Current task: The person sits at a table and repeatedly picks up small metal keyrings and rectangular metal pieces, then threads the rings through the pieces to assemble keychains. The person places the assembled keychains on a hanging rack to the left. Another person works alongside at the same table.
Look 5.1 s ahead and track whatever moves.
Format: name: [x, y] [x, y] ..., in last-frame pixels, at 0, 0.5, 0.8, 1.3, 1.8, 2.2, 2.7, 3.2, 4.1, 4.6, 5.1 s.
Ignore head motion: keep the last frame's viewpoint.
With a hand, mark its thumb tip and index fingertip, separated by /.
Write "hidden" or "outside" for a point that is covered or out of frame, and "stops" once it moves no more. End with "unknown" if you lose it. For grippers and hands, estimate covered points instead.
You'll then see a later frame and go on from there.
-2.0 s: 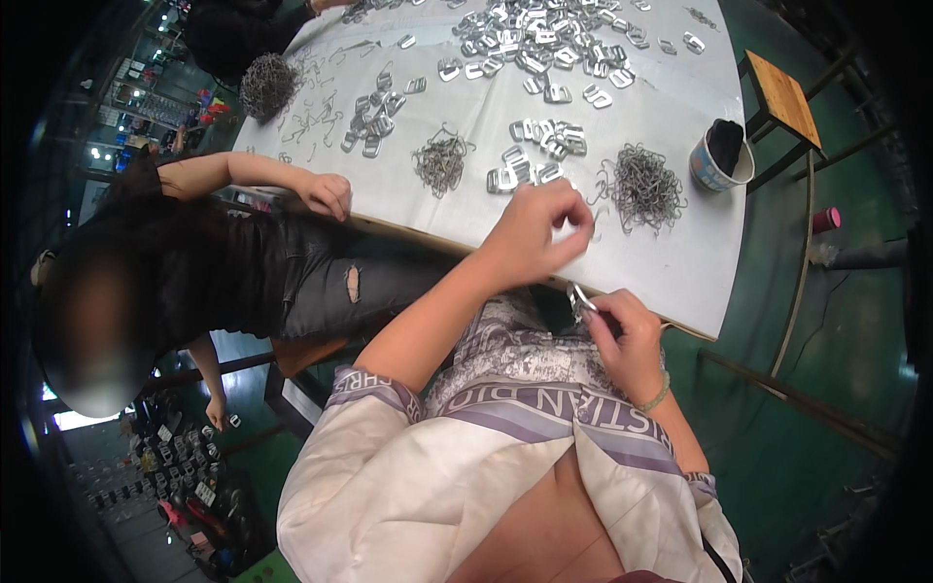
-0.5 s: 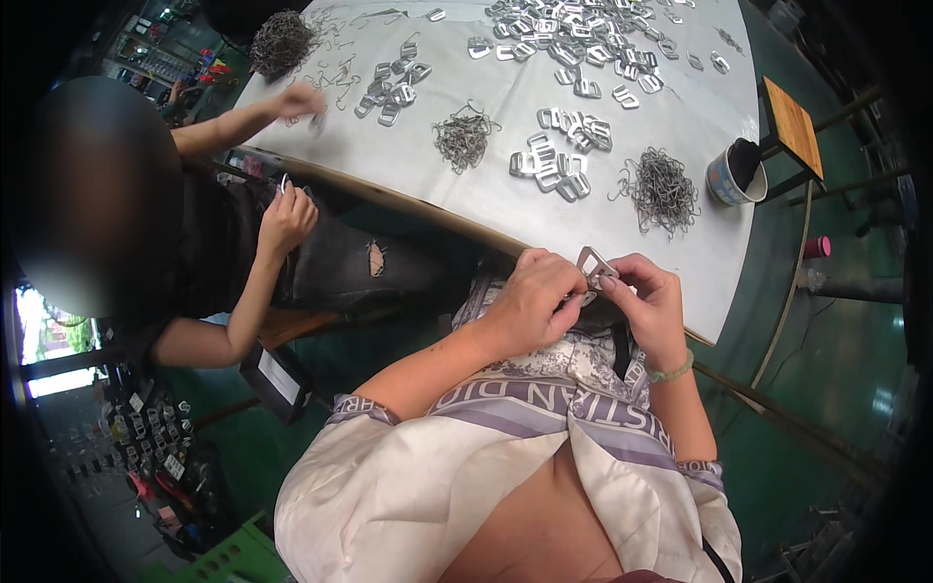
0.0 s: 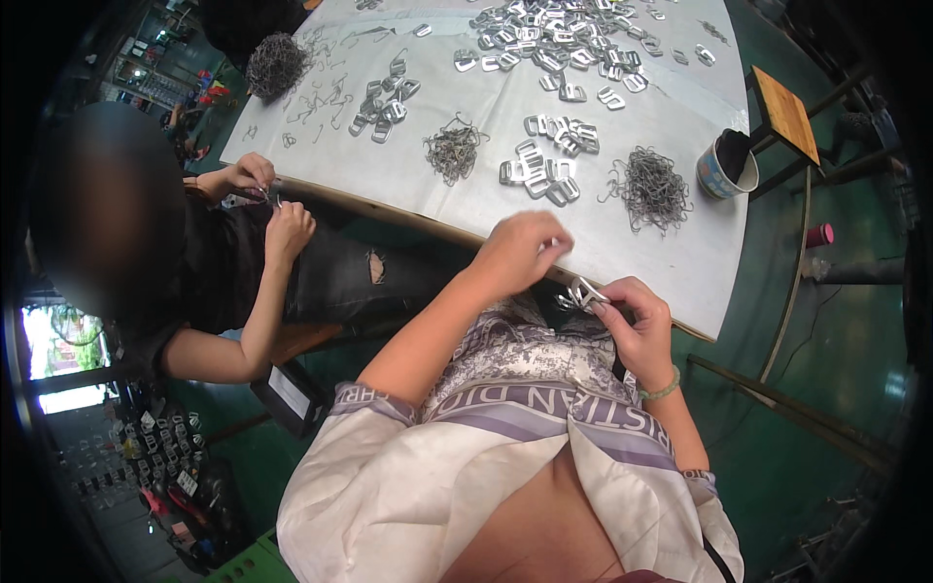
chain of linked metal buckles and hooks: [577, 297] [586, 299] [588, 299] [589, 285] [586, 292] [571, 300] [570, 280] [575, 287] [586, 304] [580, 311] [598, 294]
silver rectangular buckle: [566, 189] [566, 189] [566, 189] [566, 189] [566, 189] [567, 187] [570, 259] [575, 279] [595, 308] [597, 312] [614, 293]
bent wire hook: [614, 182] [617, 174] [605, 200] [605, 208] [594, 284] hidden hidden hidden hidden hidden hidden
bent wire hook: hidden hidden hidden hidden hidden hidden hidden hidden [662, 161] [666, 148] [628, 218]
left hand: [565, 251]/[566, 245] [600, 203]/[599, 200] [594, 207]/[591, 203] [601, 214]/[598, 212] [580, 289]/[586, 282] [564, 297]/[571, 292] [567, 288]/[570, 279] [568, 297]/[568, 287] [645, 211]/[653, 185] [655, 158]/[654, 157] [615, 222]/[612, 217]
right hand: [597, 309]/[599, 300] [603, 312]/[605, 303] [603, 307]/[604, 300] [608, 296]/[608, 289] [593, 303]/[594, 292] [575, 208]/[570, 180] [586, 248]/[584, 242] [593, 275]/[590, 260] [601, 317]/[599, 303] [594, 323]/[591, 307] [610, 309]/[626, 276]

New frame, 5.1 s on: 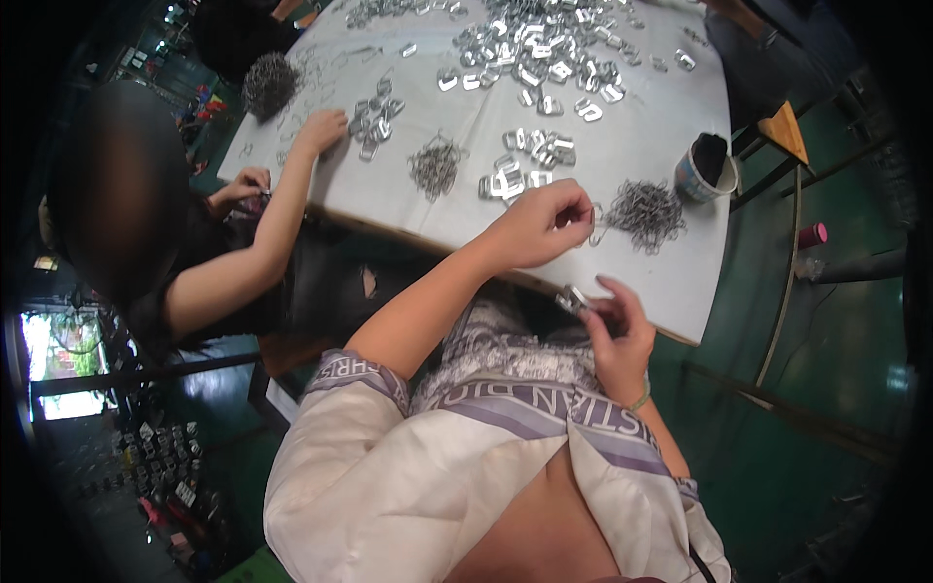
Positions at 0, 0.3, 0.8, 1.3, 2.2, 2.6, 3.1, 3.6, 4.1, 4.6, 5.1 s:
chain of linked metal buckles and hooks: [571, 300] [555, 297] [557, 302] [546, 314] [560, 293] [555, 298] [569, 312] [558, 305] [534, 306] [542, 316] [528, 304]
silver rectangular buckle: [577, 297] [556, 296] [540, 304] [523, 319] hidden hidden hidden hidden hidden hidden hidden
silver rectangular buckle: [539, 179] [539, 179] [539, 179] [538, 178] [557, 271] [567, 296] [574, 307] [565, 300] [551, 309] [546, 316] [543, 308]
bent wire hook: [595, 224] [555, 281] hidden hidden hidden hidden hidden hidden hidden hidden hidden
bent wire hook: hidden hidden hidden hidden [569, 226] [569, 226] [577, 223] [554, 292] [548, 290] hidden hidden
left hand: [583, 230]/[580, 225] [549, 299]/[546, 289] [541, 303]/[548, 293] [533, 316]/[541, 307] [545, 301]/[544, 293] [547, 263]/[545, 258] [557, 234]/[554, 233] [553, 305]/[548, 299] [542, 300]/[534, 294] [541, 310]/[541, 303] [537, 306]/[536, 298]
right hand: [584, 315]/[598, 281] [578, 308]/[591, 273] [566, 310]/[572, 272] [529, 186]/[547, 178] [570, 286]/[568, 280] [582, 311]/[578, 302] [586, 322]/[584, 315] [571, 317]/[573, 310] [560, 318]/[557, 307] [552, 324]/[551, 312] [552, 318]/[549, 305]

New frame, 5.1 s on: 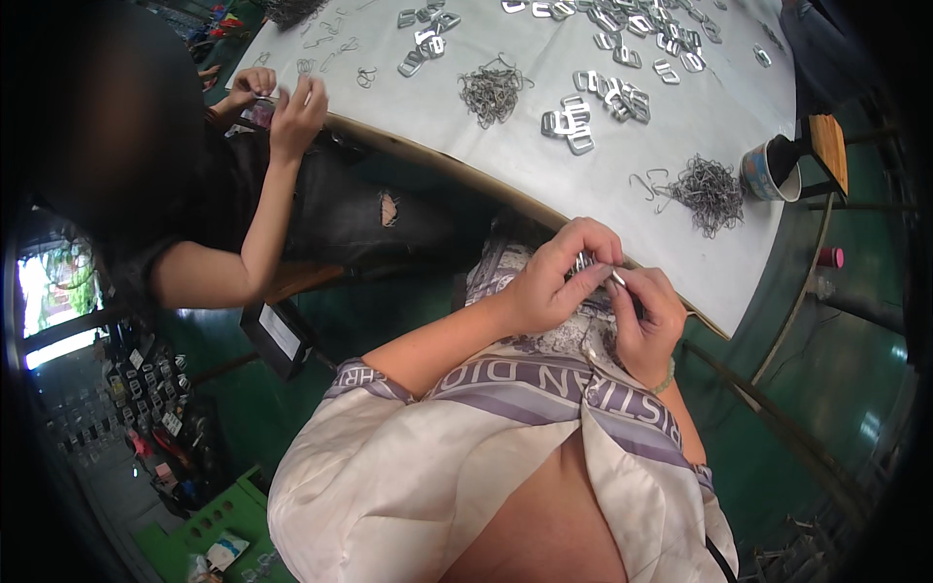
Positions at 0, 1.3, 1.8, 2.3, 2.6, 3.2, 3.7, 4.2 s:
chain of linked metal buckles and hooks: [592, 267] [613, 268] [618, 271] [616, 288] [617, 289] [619, 279] [627, 272] [610, 285]
silver rectangular buckle: [637, 111] [663, 208] [634, 264] [637, 285] [638, 288] [631, 280] [636, 269] [620, 290]
bent wire hook: [640, 184] [640, 184] [640, 184] [640, 184] [648, 188] [663, 197] [646, 262] hidden
left hand: [604, 272]/[606, 263] [606, 263]/[607, 257] [588, 262]/[602, 247] [637, 171]/[640, 166] [638, 150]/[636, 149] [636, 188]/[633, 184] [621, 270]/[622, 262] [605, 282]/[615, 277]
right hand: [612, 286]/[614, 272] [662, 221]/[653, 211] [630, 280]/[633, 273] [634, 301]/[637, 296] [636, 303]/[640, 297] [629, 297]/[632, 288] [630, 285]/[632, 273] [632, 243]/[638, 227]

